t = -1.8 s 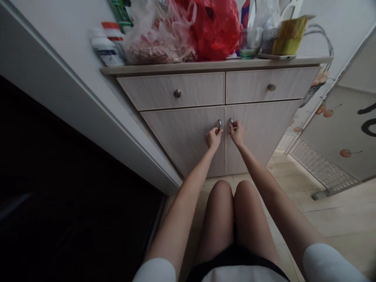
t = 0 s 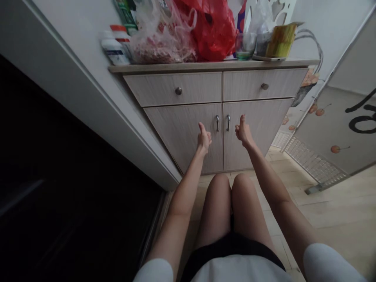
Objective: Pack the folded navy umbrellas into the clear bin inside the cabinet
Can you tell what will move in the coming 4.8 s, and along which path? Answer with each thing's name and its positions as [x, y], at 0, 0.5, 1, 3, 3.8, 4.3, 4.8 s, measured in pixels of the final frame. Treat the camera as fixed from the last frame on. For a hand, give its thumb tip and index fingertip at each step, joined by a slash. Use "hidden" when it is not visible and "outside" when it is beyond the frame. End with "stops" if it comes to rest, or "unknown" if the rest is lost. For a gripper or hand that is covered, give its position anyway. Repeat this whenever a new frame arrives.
left wood-grain cabinet door: [189, 137] [189, 137] [189, 137] hidden [126, 165] stops
right wood-grain cabinet door: [253, 134] [253, 134] [253, 134] [297, 156] [312, 148] stops

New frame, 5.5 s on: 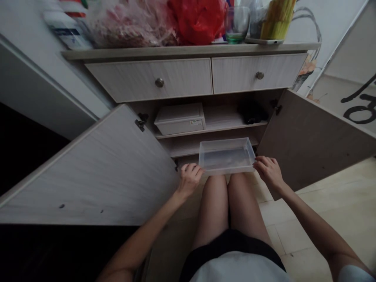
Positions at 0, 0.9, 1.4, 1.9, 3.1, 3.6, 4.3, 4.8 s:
dark navy patterned folded umbrella: [247, 113] [247, 113] [244, 111] [242, 113] [217, 155] [222, 152] stops
navy plaid folded umbrella: [255, 112] [255, 112] [255, 112] [255, 112] [255, 112] [254, 109] [252, 111] [233, 138]
left hand: [202, 171]/[205, 172] [199, 161]/[205, 163] [198, 164]/[201, 162] stops
right hand: [255, 165]/[253, 166] [251, 169]/[249, 168] [245, 119]/[249, 116] [245, 124]/[251, 114] [236, 156]/[230, 150] [254, 117]/[256, 115] [253, 121]/[258, 115] [247, 140]/[250, 137]

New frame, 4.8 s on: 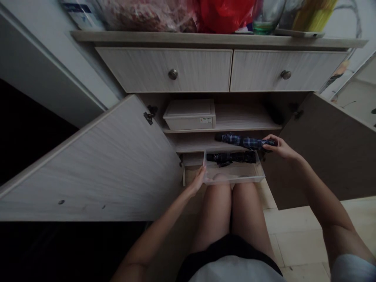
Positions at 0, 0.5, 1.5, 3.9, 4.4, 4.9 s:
white plastic drawer case: [190, 114] [190, 114] [190, 114] [190, 114] [193, 118] [195, 120]
navy plaid folded umbrella: [246, 142] [232, 165] [231, 166] [235, 167] stops
plain navy folded umbrella: [274, 112] [274, 112] [272, 111] [237, 176] stops
left hand: [205, 166]/[208, 165] [206, 165]/[208, 163] [206, 165]/[206, 162] [190, 141]/[188, 142] unknown
right hand: [262, 146]/[264, 142] [248, 167]/[247, 161] [272, 122]/[276, 117] [260, 158]/[252, 158] stops

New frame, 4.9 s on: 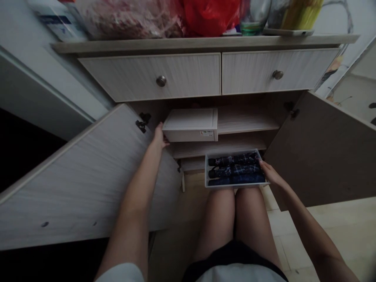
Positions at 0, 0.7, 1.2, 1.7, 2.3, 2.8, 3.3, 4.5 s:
clear plastic bin: [235, 170] [237, 169] [261, 155] [262, 148] [253, 147] [253, 149] hidden hidden
white plastic drawer case: [190, 125] [192, 128] [186, 140] [195, 148] [209, 146] [220, 146] [220, 143] [218, 123]
dark navy patterned folded umbrella: [234, 160] [236, 159] [260, 144] [259, 138] [253, 137] hidden hidden hidden
navy plaid folded umbrella: [235, 171] [237, 169] [260, 154] [260, 148] [255, 145] hidden hidden hidden
plain navy folded umbrella: [237, 180] [238, 178] [261, 163] [262, 157] [258, 152] hidden hidden hidden
left hand: [162, 121]/[167, 129] [166, 130]/[173, 133] [158, 146]/[164, 148] [163, 157]/[171, 158] [178, 152]/[184, 155] [189, 152]/[195, 155] [191, 150]/[197, 151] [206, 138]/[200, 128]
right hand: [260, 161]/[251, 160] [259, 160]/[255, 161] [286, 151]/[283, 154] [287, 141]/[283, 145] [265, 136]/[261, 139] [249, 134]/[245, 137] [243, 156]/[242, 136] [235, 133]/[240, 119]

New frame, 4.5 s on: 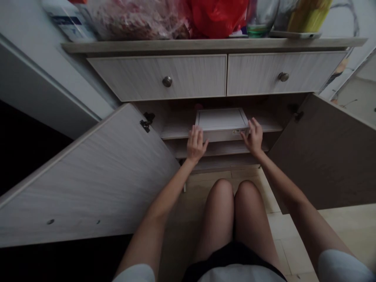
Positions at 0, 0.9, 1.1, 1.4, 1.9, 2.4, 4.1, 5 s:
left wood-grain cabinet door: [102, 177] [102, 177] [102, 177] [102, 177] [102, 177] [102, 177] [122, 181] [184, 147]
right wood-grain cabinet door: [333, 154] [333, 154] [333, 154] [333, 154] [333, 154] [333, 154] hidden [272, 141]
white plastic drawer case: [222, 124] [222, 118] [222, 115] [221, 112] [221, 111] [221, 110] [224, 116] [224, 116]
left hand: [210, 138]/[204, 128] [215, 135]/[208, 122] [215, 131]/[209, 119] [216, 128]/[209, 116] [216, 124]/[210, 112] [215, 121]/[209, 109] [77, 236]/[76, 229] [212, 152]/[212, 151]
right hand: [239, 134]/[244, 120] [235, 134]/[237, 121] [235, 130]/[236, 117] [234, 127]/[235, 114] [234, 122]/[234, 110] [233, 119]/[233, 108] unknown

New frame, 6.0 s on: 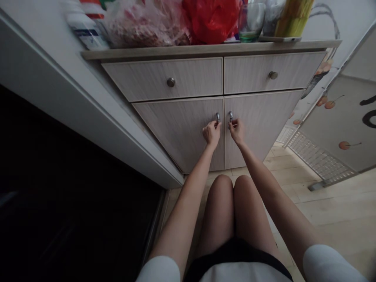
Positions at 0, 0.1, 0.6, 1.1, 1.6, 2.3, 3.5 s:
left wood-grain cabinet door: [187, 136] [187, 135] [187, 135] [185, 135] [185, 135] [185, 135] [184, 146]
right wood-grain cabinet door: [258, 128] [258, 128] [258, 127] [258, 129] [258, 129] [258, 129] [266, 137]
left hand: [220, 123]/[219, 124] [219, 122]/[219, 123] [219, 121]/[219, 121] [217, 123]/[213, 117] [198, 128]/[199, 118] [212, 129]/[211, 120] [209, 153]/[207, 152]
right hand: [229, 121]/[231, 124] [228, 120]/[231, 123] [227, 120]/[230, 122] [229, 120]/[232, 116] [246, 124]/[242, 112] [242, 123]/[241, 113] [250, 142]/[249, 140]

